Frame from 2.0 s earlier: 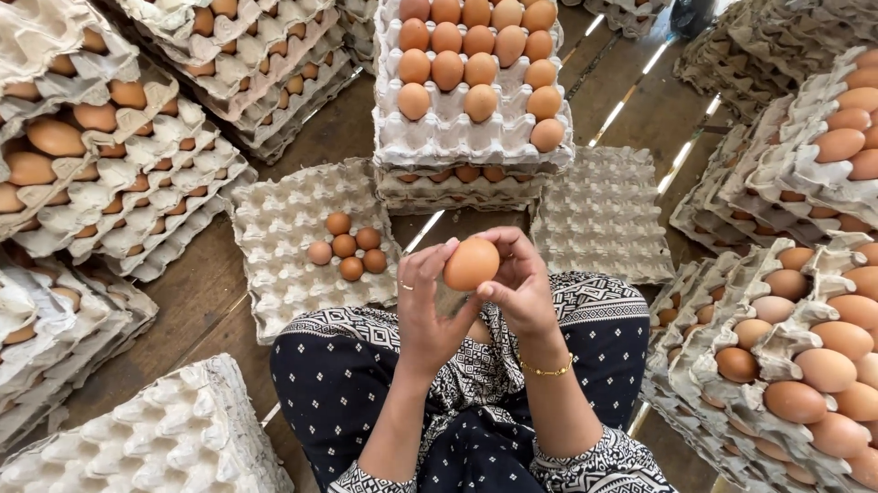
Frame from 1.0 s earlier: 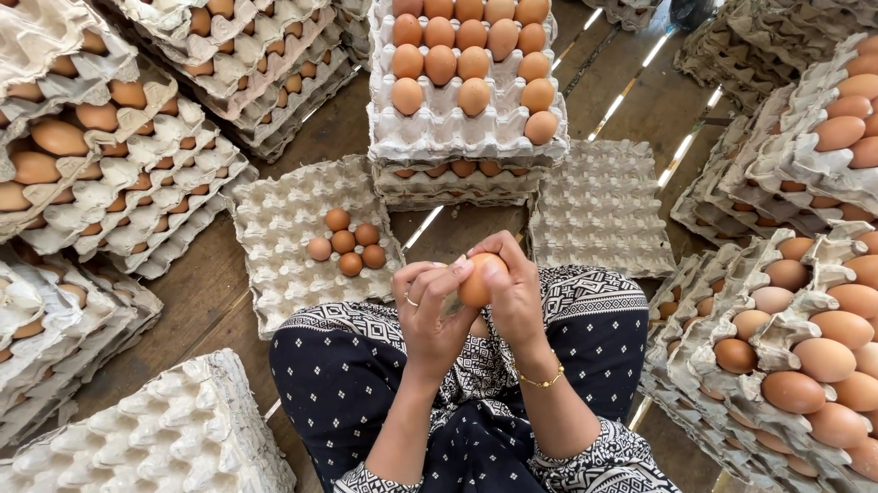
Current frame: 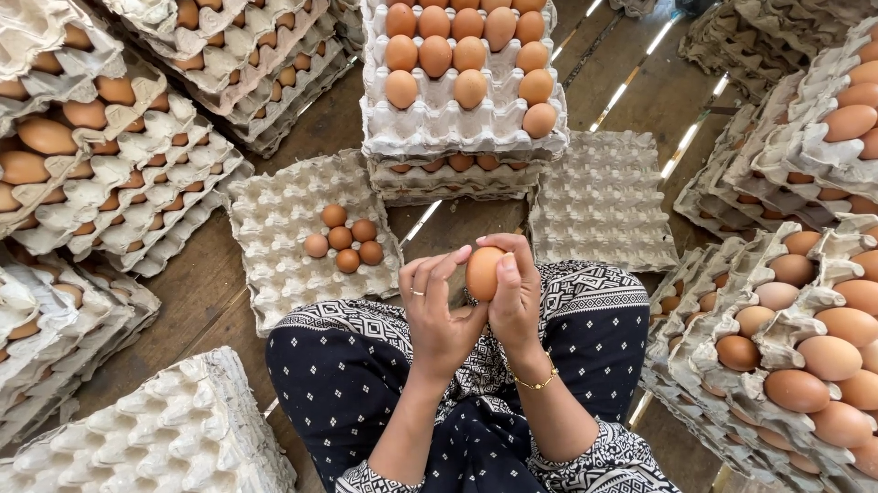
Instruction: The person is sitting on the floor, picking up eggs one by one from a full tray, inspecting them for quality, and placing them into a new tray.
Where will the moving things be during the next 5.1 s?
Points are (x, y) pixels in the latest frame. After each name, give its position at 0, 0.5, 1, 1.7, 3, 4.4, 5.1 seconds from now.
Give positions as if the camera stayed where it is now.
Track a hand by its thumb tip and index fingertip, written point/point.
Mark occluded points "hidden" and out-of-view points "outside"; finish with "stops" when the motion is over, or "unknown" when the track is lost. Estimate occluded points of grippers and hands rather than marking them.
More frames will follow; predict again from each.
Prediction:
brown egg: (484, 273) (483, 269) (481, 269) (484, 261) (521, 261) (530, 277) (460, 266)
left hand: (484, 282)/(467, 255) (473, 279)/(468, 256) (486, 285)/(466, 250) (472, 275)/(462, 245) (514, 286)/(489, 242) (523, 308)/(510, 259) (411, 250)/(442, 290)
right hand: (510, 257)/(482, 245) (460, 274)/(470, 248) (490, 263)/(475, 241) (458, 287)/(473, 237) (521, 248)/(489, 243) (529, 237)/(514, 257) (438, 285)/(436, 254)

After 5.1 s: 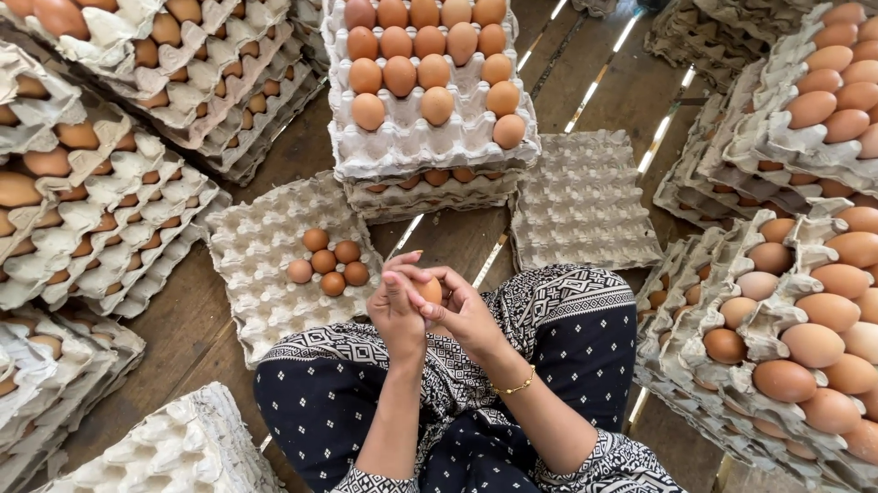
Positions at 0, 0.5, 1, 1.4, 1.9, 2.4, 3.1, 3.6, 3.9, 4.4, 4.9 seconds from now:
brown egg: (427, 290) (389, 266) (337, 227) stops
brown egg: (399, 75) (399, 75) (399, 75) (399, 75) (399, 75) (395, 77) (463, 232) (476, 277) (481, 282) (484, 279) (480, 272)
left hand: (386, 271)/(421, 308) (405, 274)/(395, 250) (347, 236)/(337, 218) (343, 233)/(336, 217) (363, 241)/(348, 217) (357, 225)/(331, 204) (478, 249)/(460, 214) (497, 293)/(476, 252) (511, 311)/(481, 255) (506, 308)/(482, 256) (480, 299)/(463, 239)
right hand: (418, 303)/(416, 271) (416, 304)/(415, 264) (427, 300)/(423, 280) (436, 287)/(431, 272) (467, 134)/(469, 125) (416, 75)/(396, 58) (453, 261)/(467, 209) (478, 266)/(478, 260) (502, 238)/(482, 259) (493, 259)/(467, 261) (498, 251)/(457, 245)

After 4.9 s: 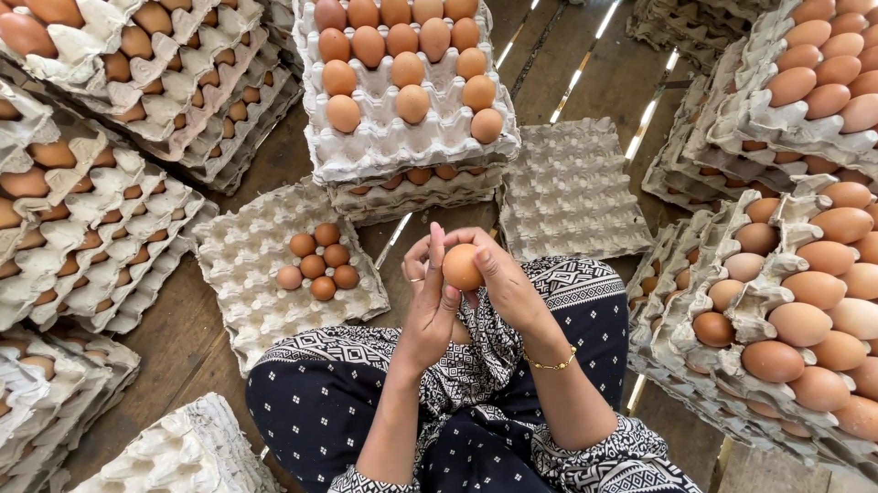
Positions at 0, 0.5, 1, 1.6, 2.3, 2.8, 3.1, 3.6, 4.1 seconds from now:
brown egg: (462, 267) (470, 273) (456, 271) (397, 287) (383, 271) (290, 225) (292, 228) (292, 225) (277, 256)
left hand: (464, 294)/(444, 235) (480, 302)/(458, 254) (438, 280)/(452, 248) (358, 268)/(380, 272) (393, 284)/(381, 249) (303, 236)/(284, 220) (297, 227)/(286, 222) (303, 228)/(286, 220) (279, 267)/(270, 248)
right hand: (478, 245)/(440, 242) (491, 231)/(469, 247) (481, 251)/(459, 248) (414, 277)/(402, 262) (402, 268)/(381, 268) (423, 269)/(410, 266) (435, 270)/(422, 266) (429, 277)/(418, 272) (425, 281)/(413, 275)

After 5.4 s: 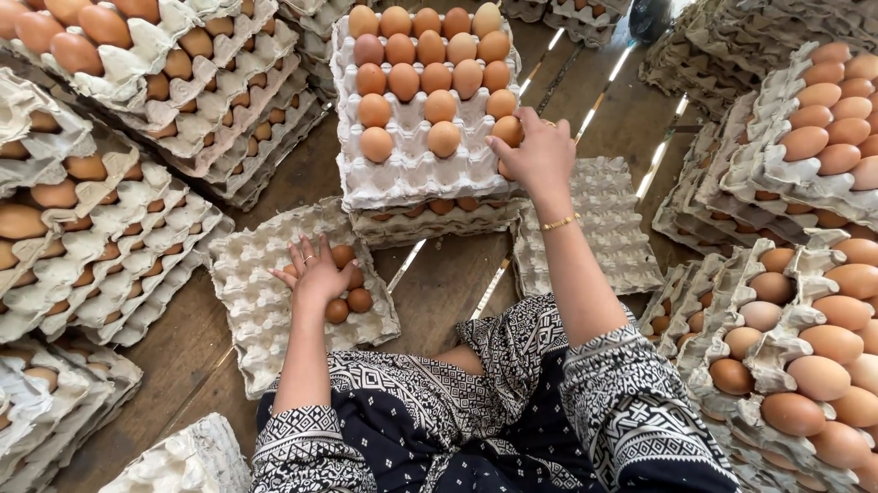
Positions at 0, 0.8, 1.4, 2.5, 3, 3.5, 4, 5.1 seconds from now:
light brown egg: (508, 131) (459, 297) (464, 329) (471, 336) (435, 320) (308, 314) (303, 318) (310, 315)
left hand: (357, 260)/(322, 237) (482, 304)/(456, 265) (421, 310)/(465, 302) (436, 313)/(483, 312) (372, 300)/(390, 304) (219, 333)/(182, 353) (226, 327)/(192, 342) (281, 310)/(257, 318)
right hand: (488, 142)/(515, 120) (463, 305)/(483, 278) (462, 350)/(470, 304) (466, 359)/(482, 312) (441, 329)/(437, 302) (311, 330)/(311, 302) (309, 332)/(305, 300) (435, 143)/(455, 123)

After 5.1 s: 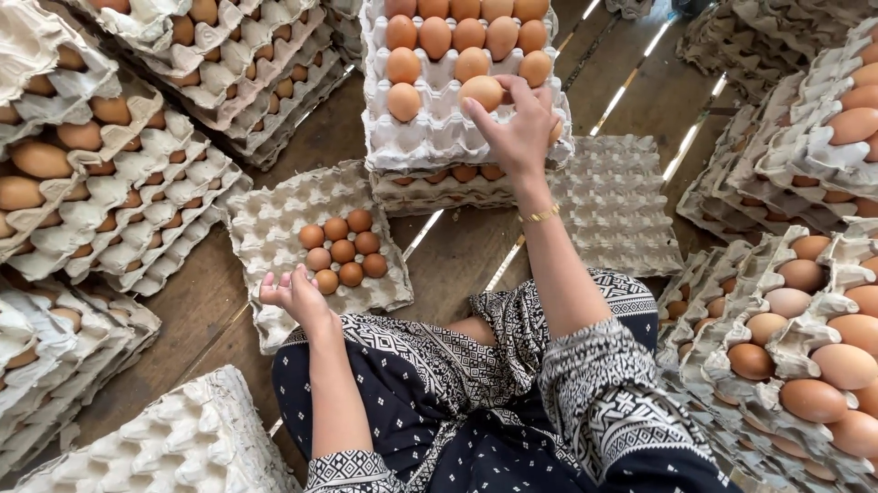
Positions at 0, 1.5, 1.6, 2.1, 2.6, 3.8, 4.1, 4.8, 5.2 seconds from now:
light brown egg: (480, 95) (424, 221) (407, 223) (335, 202) (328, 204) (298, 210) (298, 210) (303, 222) (314, 256)
pale pinkish egg: (318, 259) (318, 259) (318, 259) (318, 259) (318, 259) (318, 259) (323, 258) (291, 260) (296, 267)
left hand: (298, 269)/(274, 276) (305, 263)/(290, 262) (303, 267)/(286, 267) (277, 280)/(259, 286) (282, 269)/(265, 275) (271, 244)/(260, 247) (321, 251)/(305, 257) (288, 249)/(284, 260) (308, 256)/(283, 265)
right hand: (466, 103)/(488, 84) (423, 226)/(436, 199) (404, 225)/(414, 207) (329, 214)/(335, 184) (329, 214)/(322, 201) (407, 229)/(386, 219) (344, 222)/(341, 211) (305, 228)/(308, 210) (319, 267)/(326, 252)

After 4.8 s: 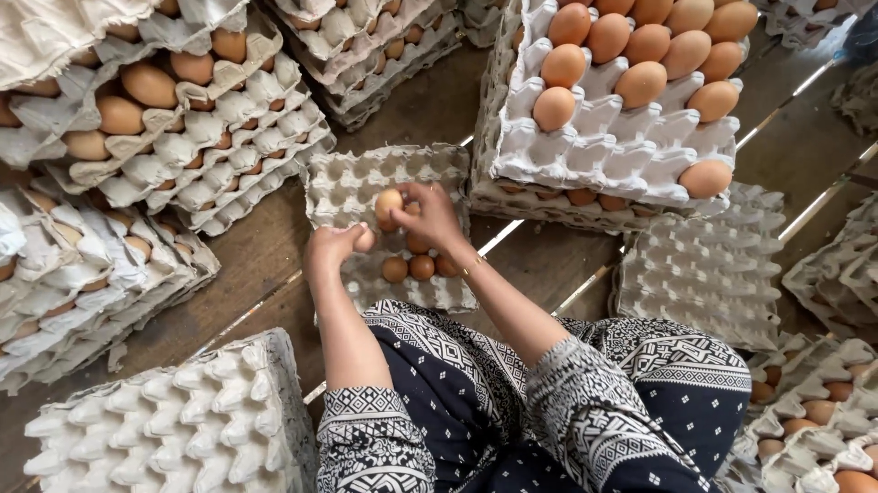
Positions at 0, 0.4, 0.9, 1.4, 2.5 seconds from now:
light brown egg: (388, 205) (386, 239) stops
brown egg: (705, 178) (705, 178) (705, 178) (705, 178) (720, 247)
left hand: (366, 229)/(356, 237) (380, 238)/(350, 239) (366, 242)/(350, 233) (364, 238)/(350, 231) (392, 216)/(363, 199)
right hand: (389, 212)/(394, 192) (388, 251)/(399, 238) (423, 236)/(424, 225) (611, 254)/(606, 248) (706, 257)/(724, 219)

